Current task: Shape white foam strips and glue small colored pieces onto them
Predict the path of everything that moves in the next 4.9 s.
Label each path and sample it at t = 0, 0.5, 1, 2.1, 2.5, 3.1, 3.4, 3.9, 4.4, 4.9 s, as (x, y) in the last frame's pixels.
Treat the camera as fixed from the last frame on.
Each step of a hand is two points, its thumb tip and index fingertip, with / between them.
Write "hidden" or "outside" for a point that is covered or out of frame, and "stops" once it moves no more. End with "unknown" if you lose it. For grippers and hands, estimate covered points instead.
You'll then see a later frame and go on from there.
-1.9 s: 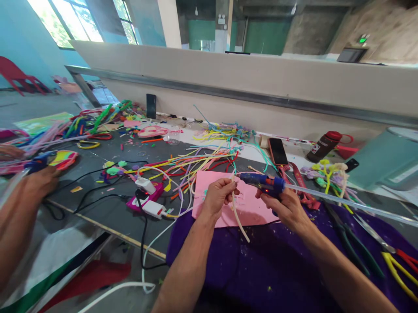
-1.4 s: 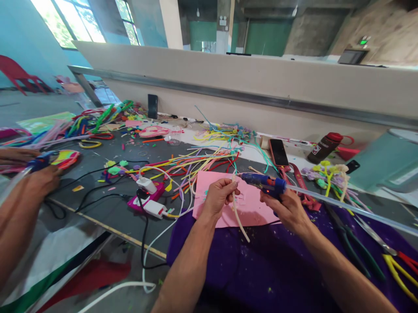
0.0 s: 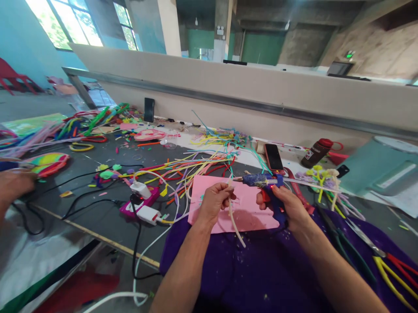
blue hot glue gun: (267, 184) (267, 184) (262, 187) (258, 191) stops
right hand: (272, 187)/(263, 193) (270, 185)/(260, 192) (263, 196)/(255, 200) (259, 204)/(257, 206) (259, 203)/(257, 205) (259, 202)/(256, 207) (260, 201)/(264, 211) stops

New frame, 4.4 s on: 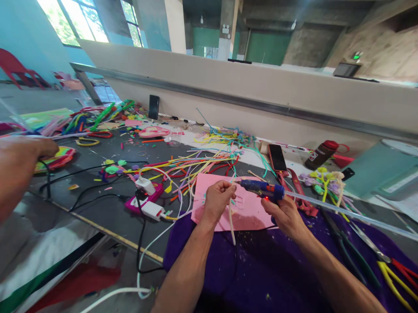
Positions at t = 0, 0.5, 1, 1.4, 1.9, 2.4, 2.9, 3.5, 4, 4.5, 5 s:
white foam strip: (231, 216) (230, 215) (231, 215) (230, 217) (232, 216) (234, 216) (242, 233) (243, 235) (234, 237) (229, 240) (229, 241)
blue hot glue gun: (266, 189) (266, 189) (266, 189) (272, 182) (262, 189) (259, 192) (261, 185) stops
left hand: (236, 187)/(234, 191) (236, 186)/(234, 191) (236, 187)/(234, 191) (236, 186)/(232, 190) (236, 185)/(234, 191) (238, 186)/(236, 193) (256, 199)/(252, 206) (256, 200)/(251, 206) (257, 202)/(255, 208) (258, 208)/(255, 213) (258, 208)/(256, 212)
right hand: (264, 201)/(269, 211) (264, 202)/(269, 210) (264, 201)/(268, 211) (270, 189)/(264, 195) (259, 191)/(259, 194) (265, 195)/(266, 197) (262, 199)/(259, 196) (258, 199)/(257, 201) (268, 194)/(267, 196) (264, 200)/(263, 203) (265, 201)/(262, 202)

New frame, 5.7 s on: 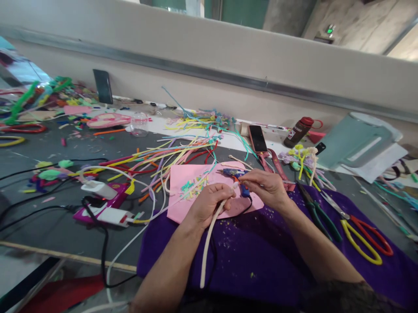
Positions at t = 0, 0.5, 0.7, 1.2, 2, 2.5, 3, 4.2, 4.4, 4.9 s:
white foam strip: (208, 237) (199, 236) (200, 236) (200, 235) (201, 233) (208, 230) (204, 217) (202, 209) stops
left hand: (235, 191)/(235, 197) (235, 195)/(236, 203) (235, 195)/(236, 204) (235, 195)/(236, 203) (236, 195)/(236, 203) (231, 187)/(232, 191) (213, 179)/(216, 181) (209, 176)/(213, 178) (205, 173)/(209, 176) (207, 175)/(212, 178)
right hand: (246, 185)/(239, 183) (241, 197)/(234, 179) (241, 197)/(234, 184) (240, 197)/(234, 189) (240, 196)/(232, 180) (245, 185)/(238, 177) (239, 185)/(234, 183) (233, 197)/(230, 197) (230, 201)/(227, 200) (216, 197)/(214, 198)

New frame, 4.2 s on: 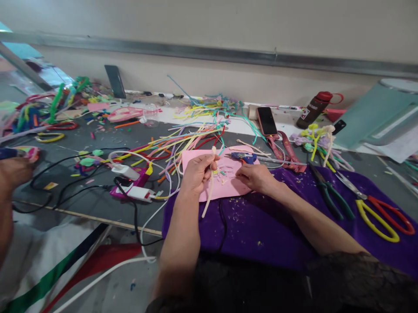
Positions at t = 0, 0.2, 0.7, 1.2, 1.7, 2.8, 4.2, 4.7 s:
white foam strip: (210, 186) (205, 184) (207, 185) (212, 188) (228, 193) (226, 197) stops
left hand: (215, 156)/(219, 159) (210, 154)/(215, 157) (213, 156)/(218, 159) (216, 157)/(221, 161) (228, 161)/(229, 165) (229, 165)/(226, 171) (228, 162)/(227, 169) (226, 162)/(226, 167)
right hand: (239, 177)/(237, 177) (237, 181)/(234, 180) (224, 178)/(222, 179) (226, 162)/(224, 164) (232, 154)/(231, 154) (232, 164)/(230, 166) (230, 162)/(230, 162) (250, 150)/(248, 152)

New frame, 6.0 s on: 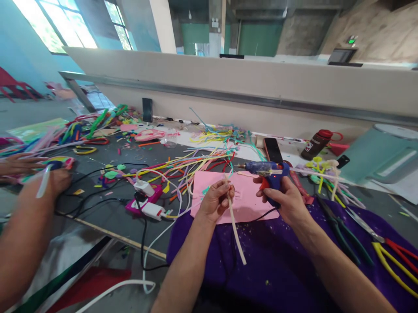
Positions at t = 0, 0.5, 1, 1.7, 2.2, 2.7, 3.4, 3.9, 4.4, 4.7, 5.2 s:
right hand: (265, 190)/(267, 179) (265, 194)/(263, 188) (266, 193)/(265, 189) (266, 193)/(268, 191) (266, 193)/(267, 189) stops

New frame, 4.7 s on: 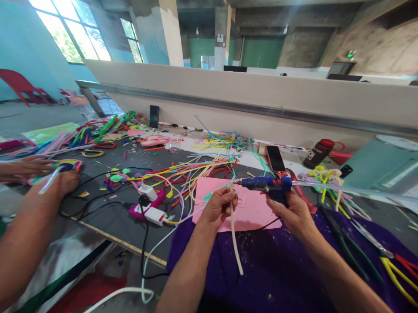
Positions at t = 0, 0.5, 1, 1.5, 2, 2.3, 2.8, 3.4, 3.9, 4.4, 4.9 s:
white foam strip: (233, 230) (232, 230) (232, 229) (237, 230) (244, 239) (245, 242) (230, 242) (227, 231) stops
blue hot glue gun: (270, 185) (270, 185) (268, 188) (264, 186) (258, 188) stops
left hand: (236, 195)/(235, 197) (236, 194)/(234, 196) (234, 193)/(232, 195) (242, 196)/(240, 200) (254, 202)/(250, 208) (257, 204)/(254, 210) (253, 206)/(256, 214) (256, 210)/(258, 221) (257, 212)/(258, 223) (257, 213)/(259, 223) (255, 209)/(257, 220)
right hand: (269, 201)/(268, 197) (269, 201)/(268, 197) (268, 203)/(269, 201) (264, 192)/(266, 198) (261, 199)/(258, 195) (259, 208)/(258, 206) (268, 199)/(265, 199) (267, 203)/(264, 205) (266, 207)/(262, 209) (265, 207)/(262, 210) (270, 201)/(260, 198)

